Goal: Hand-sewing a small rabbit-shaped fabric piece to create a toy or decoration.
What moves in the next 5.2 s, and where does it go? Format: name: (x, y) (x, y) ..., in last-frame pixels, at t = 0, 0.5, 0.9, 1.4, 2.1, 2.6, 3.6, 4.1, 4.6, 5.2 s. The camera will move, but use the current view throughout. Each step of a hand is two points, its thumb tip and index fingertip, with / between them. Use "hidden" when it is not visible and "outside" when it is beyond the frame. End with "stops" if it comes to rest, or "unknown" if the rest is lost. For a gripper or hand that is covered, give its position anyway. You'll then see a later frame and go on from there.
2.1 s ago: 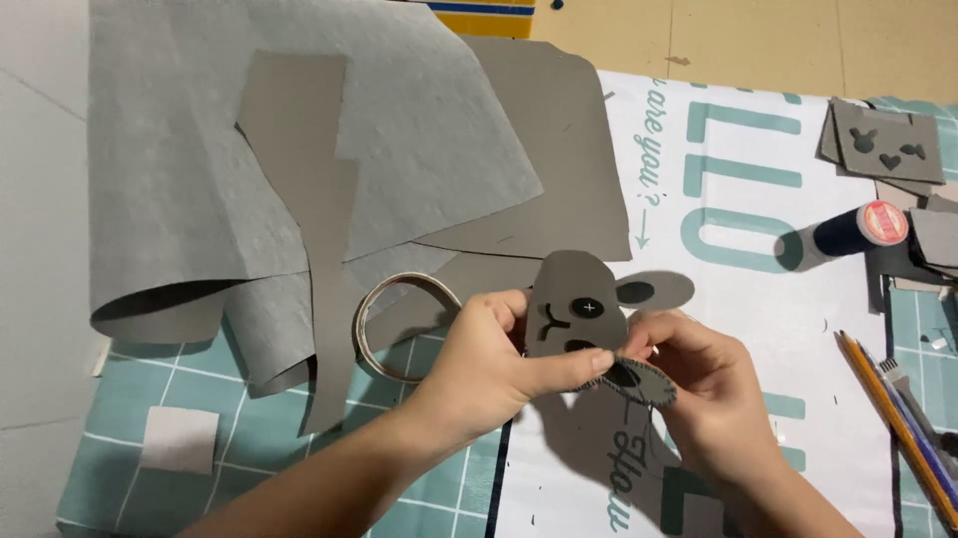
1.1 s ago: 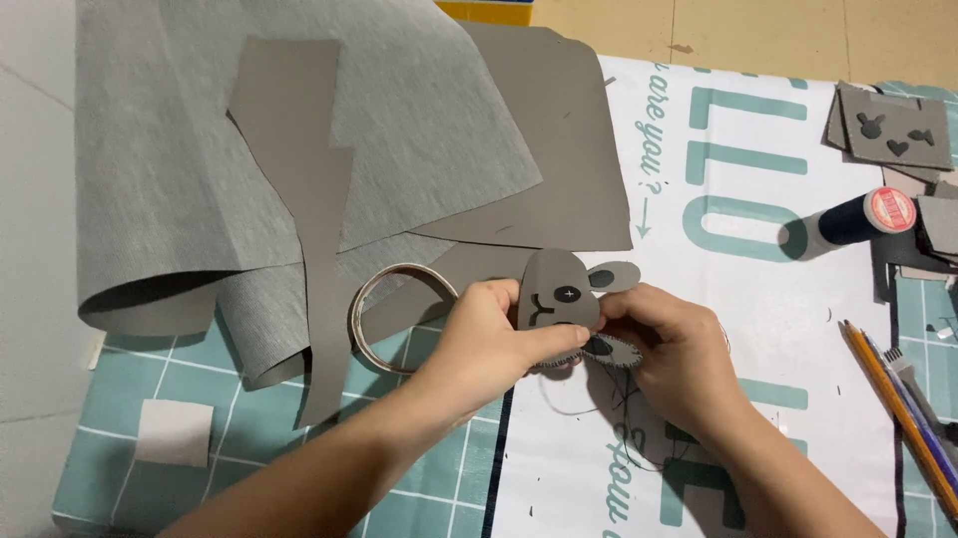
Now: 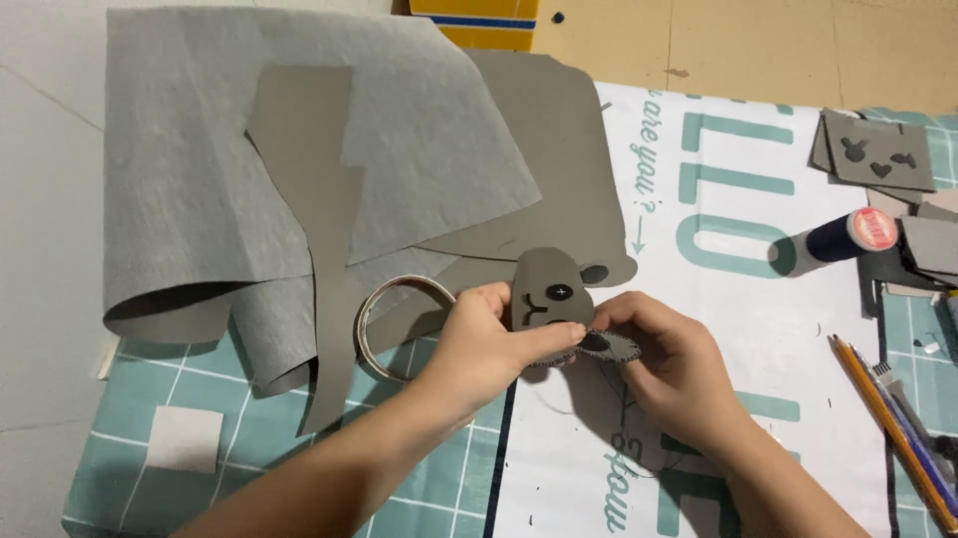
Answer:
gray fabric rabbit head: (554, 302) (562, 314) (505, 267) (530, 342) (560, 337) (555, 327) (556, 323) (556, 323) (556, 332) (572, 367)
needle with black thread: (593, 327) (611, 396) (611, 325) (695, 330) (636, 270) (649, 275) hidden hidden (749, 366) (628, 387)
left hand: (588, 335)/(562, 330) (591, 343)/(578, 324) (545, 292)/(537, 278) (537, 390)/(536, 357) (578, 364)/(563, 359) (575, 354)/(555, 351) (577, 370)/(574, 349) (575, 372)/(572, 351) (589, 379)/(595, 359) (591, 405)/(598, 383)
right hand: (628, 359)/(598, 334) (639, 370)/(608, 342) (650, 374)/(650, 373) (803, 228)/(794, 258) (599, 379)/(602, 370) (601, 371)/(605, 367) unknown

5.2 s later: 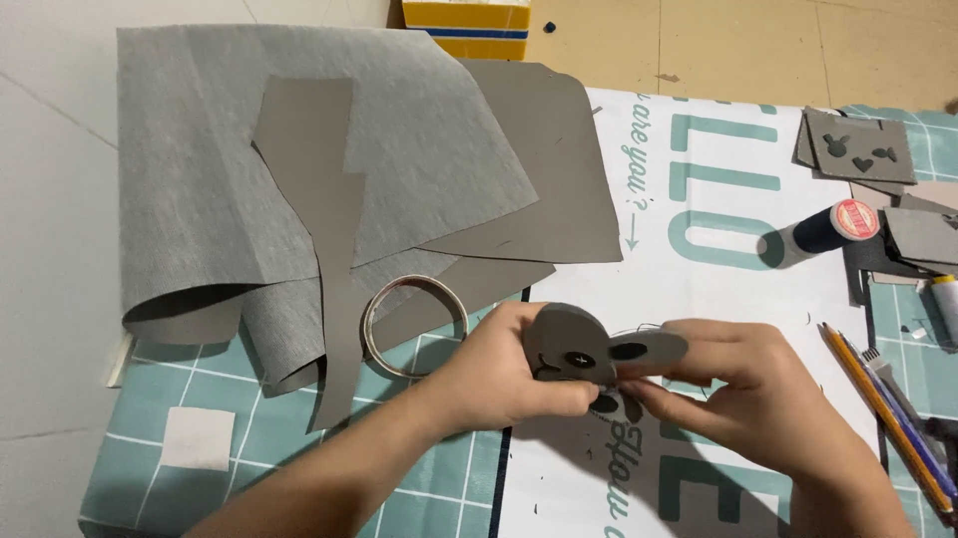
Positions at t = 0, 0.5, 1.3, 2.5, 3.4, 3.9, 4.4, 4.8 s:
gray fabric rabbit head: (572, 359) (572, 359) (565, 339) (560, 321) (558, 319) (565, 324) (561, 331) (586, 361)
needle with black thread: (626, 377) (628, 387) (632, 369) (709, 401) (688, 351) (672, 360) (658, 316) (694, 328)
left hand: (591, 394)/(597, 373) (602, 393)/(601, 377) (596, 369)/(591, 363) (591, 348)/(591, 335) (595, 341)/(585, 327) (600, 334)/(595, 323) (598, 349)/(576, 348) (618, 390)/(610, 366)
right hand: (631, 392)/(620, 377) (645, 389)/(631, 383) (660, 367)/(653, 367) (750, 446)/(740, 439) (694, 300)/(682, 256) (628, 354)/(624, 363) (642, 347)/(648, 341) (682, 400)/(701, 400)

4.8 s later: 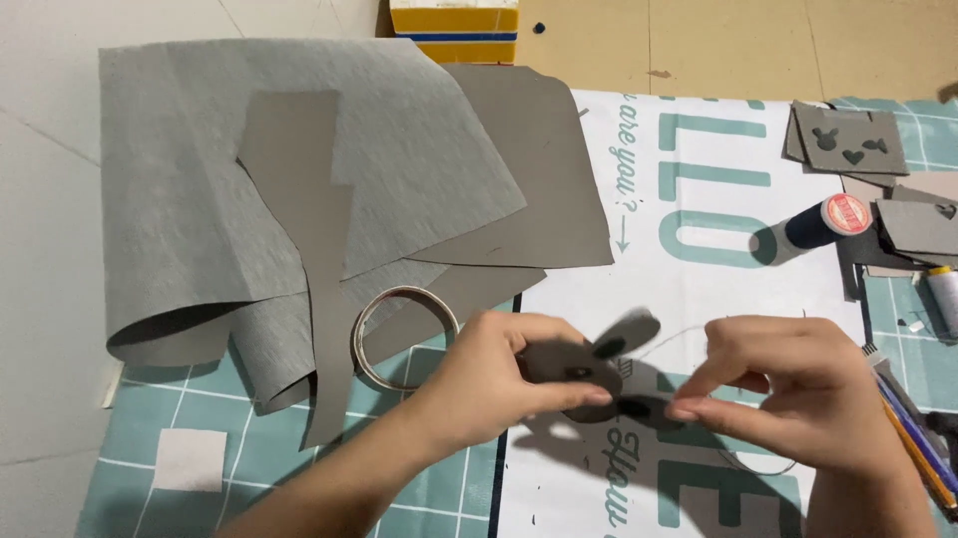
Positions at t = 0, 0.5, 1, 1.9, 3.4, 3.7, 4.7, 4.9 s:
gray fabric rabbit head: (575, 371) (571, 399) (577, 384) (573, 379) (557, 372) (557, 370) (560, 358) (559, 354)
needle with black thread: (681, 335) (697, 347) (671, 369) (641, 371) (614, 379) (615, 377) (615, 362) (613, 371)
left hand: (606, 400)/(599, 375) (562, 370)/(597, 377) (593, 366)/(601, 377) (598, 371)/(590, 398) (590, 385)/(599, 369) (591, 382)/(599, 366) (595, 378)/(587, 363) (589, 375)/(584, 357)
right hand: (672, 408)/(691, 407) (784, 348)/(712, 274) (685, 335)/(669, 358) (696, 334)/(664, 355) (650, 355)/(633, 368) (638, 357)/(630, 371) (624, 365)/(628, 371) (617, 370)/(627, 376)

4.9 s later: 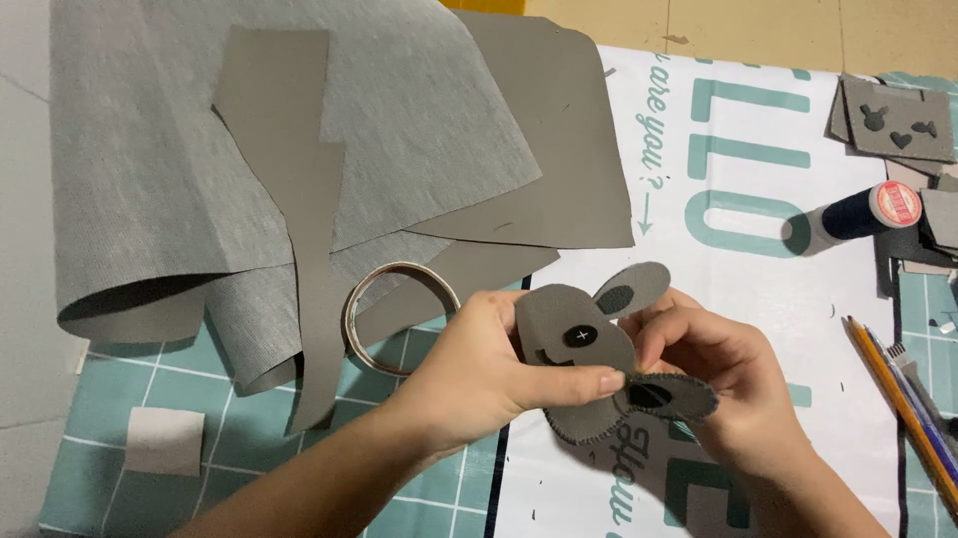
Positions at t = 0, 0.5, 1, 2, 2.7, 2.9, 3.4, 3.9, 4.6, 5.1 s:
gray fabric rabbit head: (578, 353) (569, 343) (564, 337) (535, 406) (566, 347) (569, 353) (560, 336) (565, 356) (565, 371) (564, 375)
needle with black thread: (635, 371) (625, 354) (619, 353) (727, 315) (665, 234) (664, 229) (680, 228) (721, 323) hidden hidden
left hand: (614, 380)/(606, 357) (609, 366)/(597, 345) (604, 364)/(589, 349) (558, 469)/(647, 407) (600, 366)/(585, 347) (604, 377)/(622, 324) (590, 354)/(618, 309) (597, 389)/(633, 374) (596, 410)/(579, 375) (591, 411)/(538, 370)
right hand: (640, 371)/(650, 377) (630, 364)/(636, 376) (659, 373)/(626, 359) (948, 219)/(914, 262) (669, 371)/(670, 359) (622, 384)/(622, 376) (632, 365)/(621, 362) (858, 269)/(864, 275) unknown

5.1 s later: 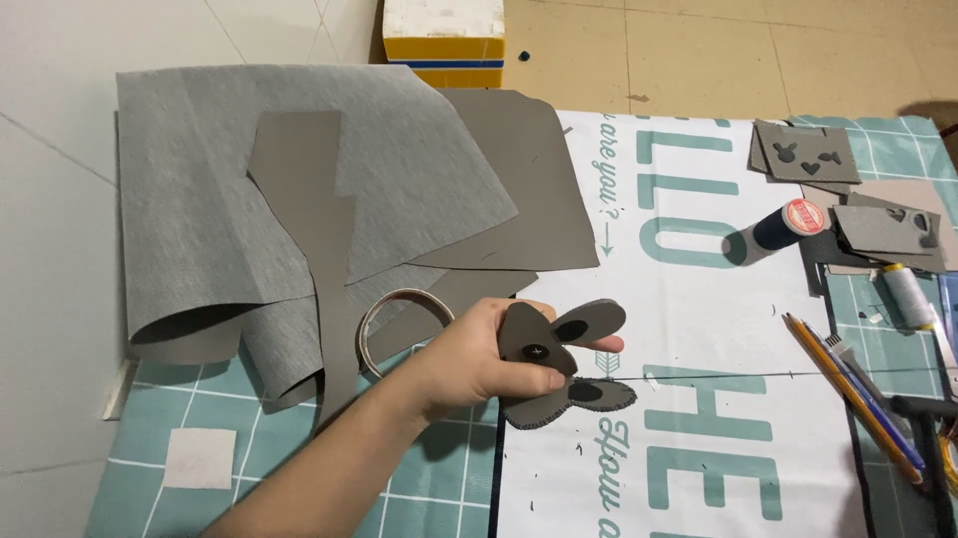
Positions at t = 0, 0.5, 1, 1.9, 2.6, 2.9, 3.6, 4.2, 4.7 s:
gray fabric rabbit head: (536, 357) (559, 363) (559, 363) (529, 327) (522, 316) (517, 311) (529, 325) stops
needle with black thread: hidden hidden (666, 303) (672, 298) (607, 368) (599, 373) (583, 352) stops
left hand: (558, 383)/(516, 355) (577, 384)/(579, 367) (560, 384)/(576, 360) (560, 340)/(555, 337) (551, 325)/(544, 324) (547, 319)/(553, 307) (563, 333)/(563, 326) (568, 340)/(575, 326) (569, 337)/(574, 323)

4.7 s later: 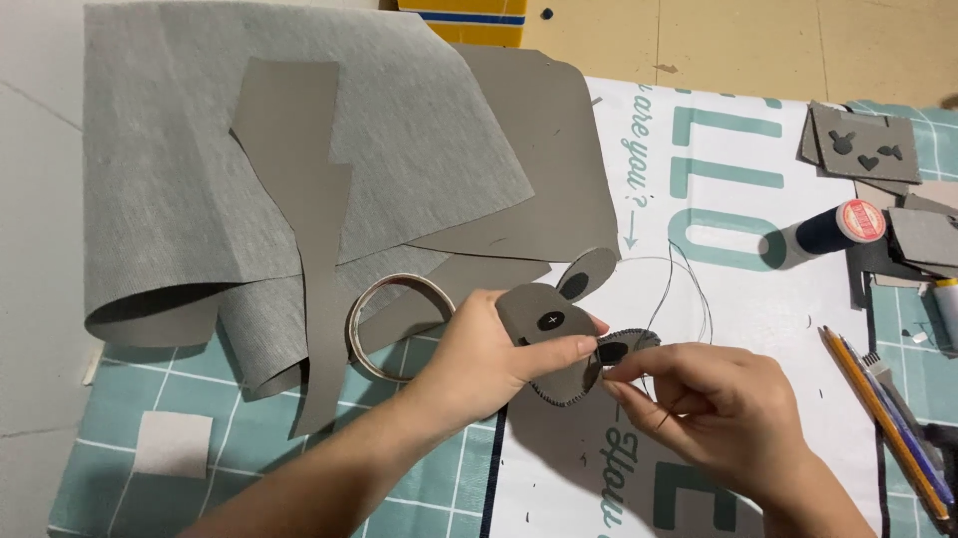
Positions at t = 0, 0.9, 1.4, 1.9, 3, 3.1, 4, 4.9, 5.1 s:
gray fabric rabbit head: (551, 332) (534, 305) (559, 336) (563, 337) (594, 403) (594, 403) (573, 373) (567, 367) (569, 365)
needle with black thread: (605, 368) (627, 351) (669, 268) (659, 265) (653, 409) (653, 409) (638, 374) (628, 370) (628, 369)
left hand: (594, 343)/(599, 327) (577, 308)/(575, 295) (594, 322)/(606, 316) (600, 354)/(590, 351) (625, 412)/(620, 426) (624, 412)/(622, 425) (607, 397)/(610, 394) (608, 376)/(608, 366) (610, 376)/(610, 367)
right hand: (615, 389)/(620, 380) (626, 399)/(623, 381) (658, 335)/(647, 338) (716, 312)/(691, 265) (714, 362)/(679, 392) (718, 366)/(679, 391) (675, 348)/(661, 368) (651, 372)/(638, 376) (643, 371)/(637, 380)

